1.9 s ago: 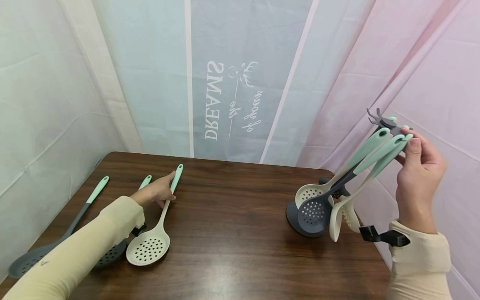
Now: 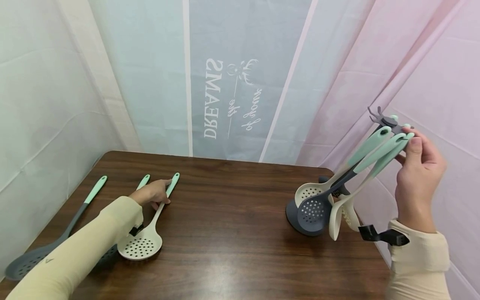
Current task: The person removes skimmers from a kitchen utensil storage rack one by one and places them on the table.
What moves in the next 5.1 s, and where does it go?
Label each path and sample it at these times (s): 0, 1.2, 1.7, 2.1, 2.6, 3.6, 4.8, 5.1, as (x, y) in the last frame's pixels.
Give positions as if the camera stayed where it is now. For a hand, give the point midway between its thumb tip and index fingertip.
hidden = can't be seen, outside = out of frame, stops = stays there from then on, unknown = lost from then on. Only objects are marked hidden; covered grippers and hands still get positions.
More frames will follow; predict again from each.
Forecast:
left hand: (171, 192) (169, 192) (167, 182) (165, 172) (174, 161) (195, 152) (266, 147) (282, 146)
right hand: (417, 131) (416, 131) (417, 131) (417, 130) (416, 131) (429, 130) (421, 128) (422, 129)

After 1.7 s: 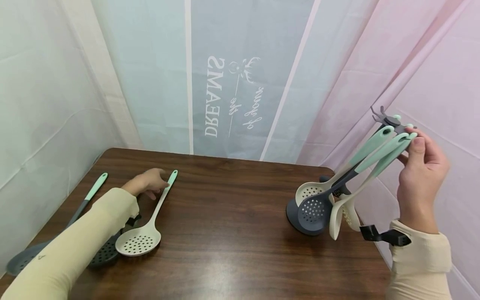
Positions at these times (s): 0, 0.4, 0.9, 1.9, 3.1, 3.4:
left hand: (167, 180) (166, 170) (175, 159) (196, 150) (268, 146) (283, 145)
right hand: (420, 131) (420, 131) (419, 131) (432, 130) (424, 128) (425, 129)

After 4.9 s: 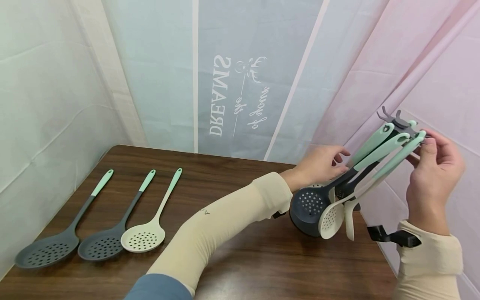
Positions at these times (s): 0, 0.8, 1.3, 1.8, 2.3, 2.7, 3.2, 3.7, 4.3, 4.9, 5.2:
cream skimmer with mint handle: (345, 169) (347, 168) (344, 167) (336, 162) (329, 156) (328, 155) (325, 159) (326, 169) (335, 176) stops
left hand: (355, 162) (361, 164) (361, 157) (356, 152) (351, 149) (348, 148) (342, 152) (346, 158) (355, 163) stops

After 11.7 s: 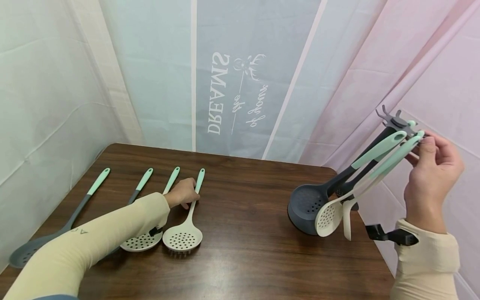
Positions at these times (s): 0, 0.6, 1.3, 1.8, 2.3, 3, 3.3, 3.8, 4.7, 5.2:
left hand: (198, 194) (198, 193) (198, 192) (199, 192) (204, 173) (240, 152) (262, 146) (286, 141) (331, 145) (351, 151)

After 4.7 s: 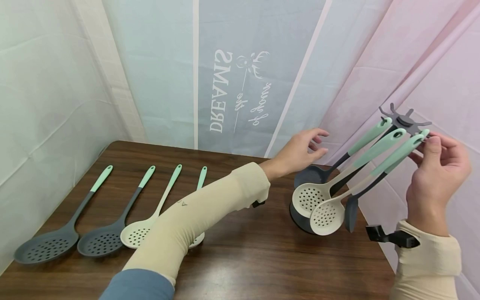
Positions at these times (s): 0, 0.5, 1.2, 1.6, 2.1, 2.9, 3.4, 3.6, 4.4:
dark gray skimmer with mint handle: (337, 164) (337, 164) (344, 161) (345, 161) (341, 156) (333, 152) (331, 155) (330, 157) (335, 163)
left hand: (334, 143) (354, 149) (365, 153) (366, 151) (363, 148) (359, 143) (354, 144) (354, 146) (360, 148)

